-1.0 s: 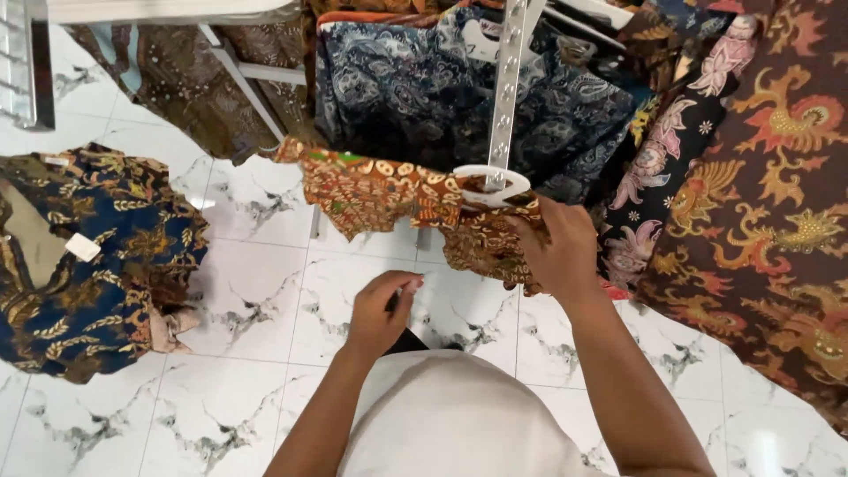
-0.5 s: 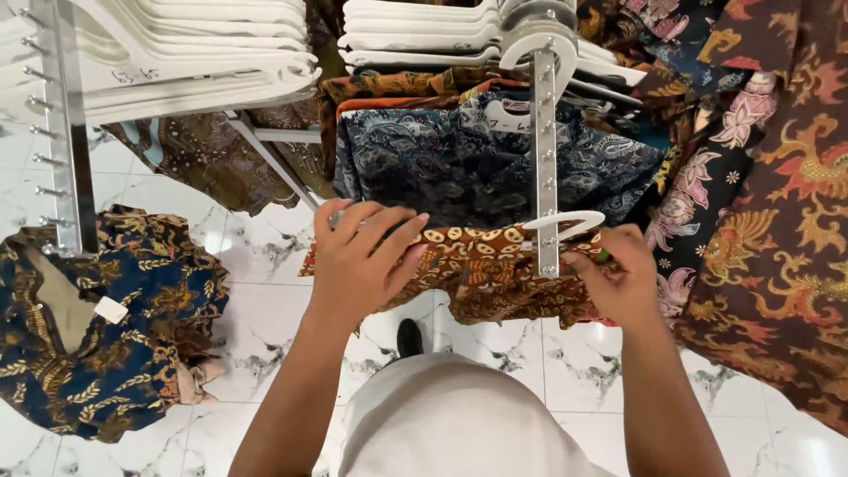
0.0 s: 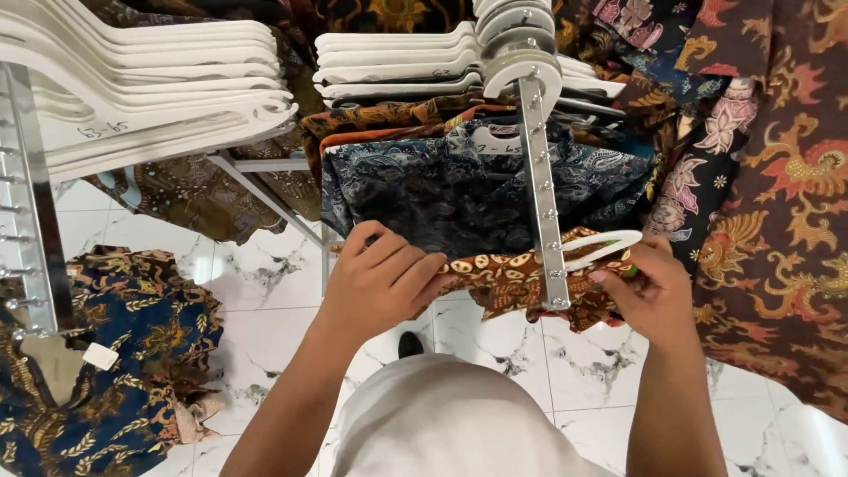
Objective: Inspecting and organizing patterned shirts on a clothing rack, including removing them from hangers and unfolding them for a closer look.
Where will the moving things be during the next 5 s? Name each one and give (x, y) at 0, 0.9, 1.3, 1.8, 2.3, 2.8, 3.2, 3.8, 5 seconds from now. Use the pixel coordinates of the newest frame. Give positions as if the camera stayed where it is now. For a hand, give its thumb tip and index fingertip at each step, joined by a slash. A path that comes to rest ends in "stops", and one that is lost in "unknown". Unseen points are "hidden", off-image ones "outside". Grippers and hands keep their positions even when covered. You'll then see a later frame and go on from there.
brown-orange batik shirt on white hanger: (493, 278) (477, 185) (483, 176) (486, 181) (501, 180) (472, 187) (462, 197) (454, 206) (459, 204)
left hand: (449, 265)/(440, 259) (413, 101)/(434, 79) (421, 122)/(431, 96) (420, 134)/(429, 118) (415, 134)/(424, 118) (378, 153)/(384, 135) (339, 170)/(323, 146) (259, 232)/(247, 244) (405, 129)/(402, 88)
right hand: (594, 273)/(610, 262) (568, 139)/(578, 148) (563, 136)/(573, 141) (579, 142)/(587, 144) (580, 133)/(586, 117) (538, 149)/(575, 121) (565, 168)/(623, 136) (607, 238)/(631, 260) (564, 115)/(569, 112)

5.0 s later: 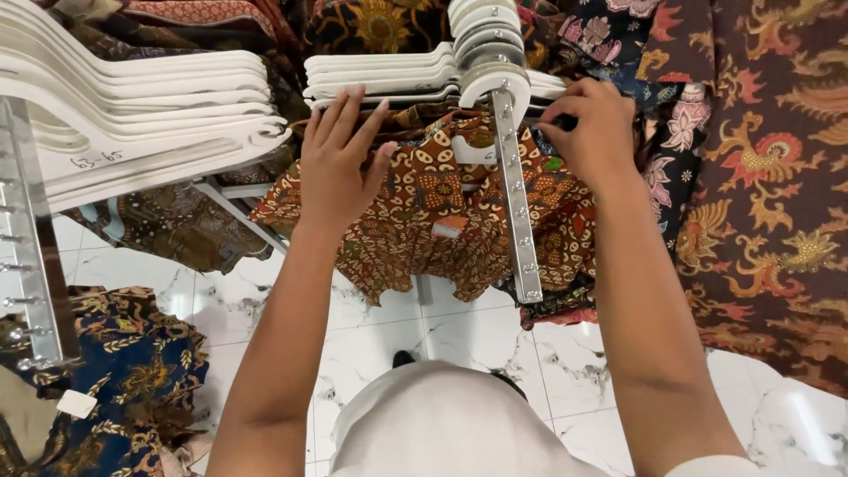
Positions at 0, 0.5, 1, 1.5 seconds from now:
clear plastic hanger: (510, 101) (561, 74) (589, 188) (615, 293)
left hand: (392, 142)/(388, 104) (384, 159)/(384, 124) (376, 157)/(374, 124) (418, 302)/(425, 260)
right hand: (538, 123)/(542, 121) (607, 72)/(614, 62) unknown

